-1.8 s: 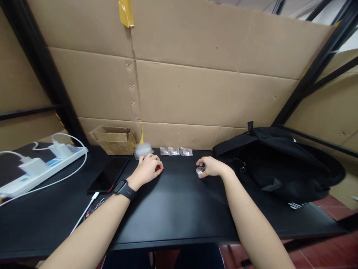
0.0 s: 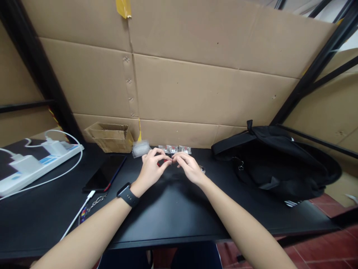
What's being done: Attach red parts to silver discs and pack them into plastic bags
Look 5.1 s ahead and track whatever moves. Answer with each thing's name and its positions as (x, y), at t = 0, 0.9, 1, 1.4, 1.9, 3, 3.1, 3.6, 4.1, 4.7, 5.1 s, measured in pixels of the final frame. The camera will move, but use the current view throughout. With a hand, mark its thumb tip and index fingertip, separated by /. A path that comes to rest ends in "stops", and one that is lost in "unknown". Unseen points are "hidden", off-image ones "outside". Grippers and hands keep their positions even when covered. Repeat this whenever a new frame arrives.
silver disc: (173, 159) (174, 172) (179, 174) (181, 176) (181, 176) (181, 176) (181, 176) (181, 176) (181, 176) (177, 169) (173, 163)
small red part: hidden (177, 170) (181, 171) (184, 172) (184, 172) hidden hidden hidden hidden (180, 167) (179, 166)
silver disc: hidden hidden hidden (199, 169) (199, 168) (170, 160) (171, 161) (174, 160) (174, 167) (170, 165) (172, 163)
small red part: hidden hidden hidden hidden (161, 170) (168, 159) (168, 160) (172, 160) (170, 162) stops
left hand: (170, 160)/(171, 162) (166, 161)/(169, 158) (159, 162)/(161, 163) (159, 170)/(159, 172) (160, 167)/(159, 170) (171, 160)/(172, 161) (171, 160)/(172, 160) (171, 160)/(172, 160) (174, 167)/(174, 164) (169, 163)/(169, 166) (171, 161)/(170, 161)
right hand: (176, 159)/(173, 163) (179, 169)/(179, 170) (180, 172)/(182, 172) (199, 175)/(195, 165) (201, 174)/(197, 168) (171, 168)/(172, 153) (171, 169)/(172, 155) (175, 158)/(172, 163) (175, 162)/(174, 166) (181, 169)/(183, 170) (174, 163)/(176, 164)

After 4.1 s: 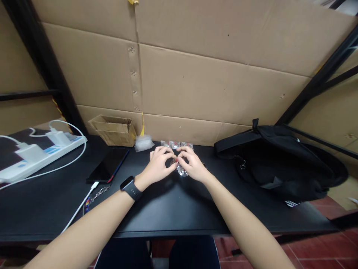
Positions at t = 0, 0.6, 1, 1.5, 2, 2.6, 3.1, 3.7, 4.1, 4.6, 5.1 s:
silver disc: (183, 172) (180, 165) (177, 159) (176, 158) (175, 158) (186, 152) (193, 147) (191, 163) (191, 170) (185, 169) hidden
small red part: hidden (182, 163) (181, 162) (179, 161) (178, 159) (190, 155) (195, 150) (194, 162) (194, 169) hidden hidden
silver disc: (177, 162) (172, 161) (174, 159) (174, 158) (173, 158) (185, 152) (191, 147) (189, 163) (190, 170) (184, 169) hidden
small red part: (173, 158) (170, 160) (171, 159) (171, 159) (172, 158) (182, 154) hidden hidden hidden hidden hidden
small clear plastic bag: hidden hidden hidden hidden hidden hidden (160, 140) (182, 165) (182, 165) (182, 166) (180, 167)
left hand: (177, 163)/(177, 160) (171, 159)/(172, 161) (174, 156)/(173, 157) (171, 158)/(171, 159) (173, 157)/(173, 159) (149, 151)/(144, 155) (155, 148)/(158, 143) (183, 179)/(184, 176) (182, 185)/(188, 178) (181, 187)/(189, 180) (167, 169)/(176, 167)
right hand: (178, 158)/(177, 162) (183, 165)/(185, 166) (177, 158)/(179, 160) (175, 162)/(180, 154) (173, 164)/(174, 153) (184, 158)/(184, 148) (191, 153)/(191, 143) (192, 170)/(190, 163) (193, 179)/(193, 172) (190, 172)/(187, 164) (182, 159)/(182, 158)

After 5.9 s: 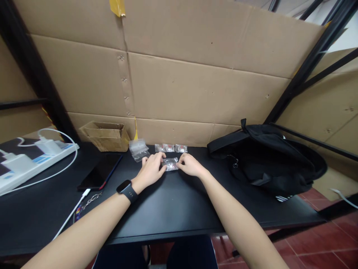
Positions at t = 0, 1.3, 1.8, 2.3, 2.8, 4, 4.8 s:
small clear plastic bag: (171, 164) (178, 148) (175, 147) stops
silver disc: hidden hidden hidden (194, 167) (189, 160) (170, 162) (175, 172)
small red part: hidden hidden hidden hidden (167, 165) (168, 162) (178, 170)
left hand: (165, 165)/(166, 159) (155, 156)/(154, 153) (150, 163)/(151, 162) (159, 169)/(159, 170) (165, 165)/(166, 167) (168, 162)/(169, 163) (150, 158)/(151, 159)
right hand: (177, 164)/(180, 168) (183, 153)/(184, 153) (180, 148)/(183, 147) (193, 173)/(189, 161) (188, 165)/(187, 157) (170, 160)/(170, 164) (183, 162)/(180, 160)

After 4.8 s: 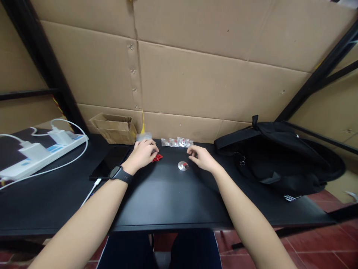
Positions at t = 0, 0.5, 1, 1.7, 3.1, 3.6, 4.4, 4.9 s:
silver disc: (183, 166) (183, 166) (183, 166) (183, 166) (183, 166) (183, 166) (183, 166) (177, 156)
small red part: (185, 165) (185, 165) (185, 165) hidden hidden hidden (186, 164) (179, 156)
silver disc: hidden (201, 163) (198, 155) (174, 154) (178, 156) (178, 160) (172, 165) (175, 156)
small red part: hidden (161, 157) (171, 153) (172, 153) (175, 158) (173, 159) (170, 161) (173, 155)
left hand: (157, 152)/(158, 153) (159, 157)/(158, 158) (170, 153)/(171, 152) (174, 154)/(175, 153) (176, 157)/(176, 157) (178, 162)/(177, 158) (173, 161)/(173, 164) (175, 153)/(175, 155)
right hand: (190, 157)/(187, 155) (203, 172)/(198, 161) (198, 163)/(195, 153) (174, 161)/(177, 153) (179, 158)/(178, 160) (179, 162)/(179, 163) (186, 165)/(187, 167) (179, 154)/(180, 157)

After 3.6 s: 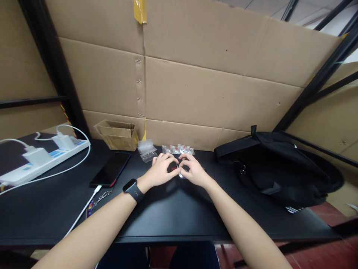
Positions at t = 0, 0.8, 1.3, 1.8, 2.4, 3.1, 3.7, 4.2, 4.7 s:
silver disc: (182, 175) (184, 174) (178, 164) (179, 163) (186, 157) (193, 174) (190, 178) hidden hidden
small red part: hidden (186, 172) (181, 164) (183, 164) (192, 160) (195, 169) (189, 174) hidden hidden
silver disc: (178, 167) (172, 172) (176, 163) (178, 163) (185, 157) (192, 175) (188, 178) hidden hidden
small red part: (174, 167) (171, 168) (174, 163) (174, 165) (183, 160) hidden hidden hidden hidden
small clear plastic bag: hidden hidden hidden hidden (170, 159) (183, 172) (182, 173) (183, 174) (181, 171)
left hand: (179, 170)/(178, 166) (174, 169)/(174, 171) (177, 161)/(176, 163) (168, 156)/(168, 154) (166, 156)/(165, 156) (180, 185)/(188, 182) (180, 193)/(188, 187) (176, 190)/(186, 187) (172, 171)/(181, 166)
right hand: (180, 169)/(180, 171) (187, 173)/(187, 175) (180, 162)/(181, 165) (178, 169)/(176, 159) (185, 164)/(185, 154) (195, 182)/(192, 172) (195, 183)/(190, 176) (181, 171)/(182, 163) (191, 166)/(189, 163)

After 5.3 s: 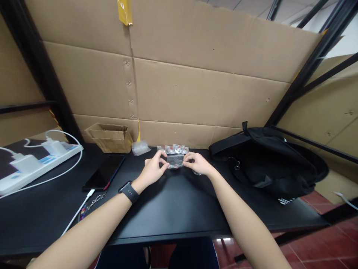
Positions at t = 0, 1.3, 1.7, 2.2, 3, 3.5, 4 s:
small clear plastic bag: (175, 161) (174, 161) (173, 148) (170, 147) (180, 149) stops
left hand: (168, 164)/(168, 159) (167, 161)/(167, 162) (148, 154)/(151, 153) (150, 158)/(152, 159) (161, 164)/(161, 166) (165, 168)/(166, 167) (166, 164)/(166, 165)
right hand: (183, 164)/(183, 167) (177, 165)/(177, 156) (175, 152)/(177, 145) (176, 146)/(175, 144) (198, 170)/(194, 163) (197, 178)/(195, 169) (198, 176)/(197, 169)

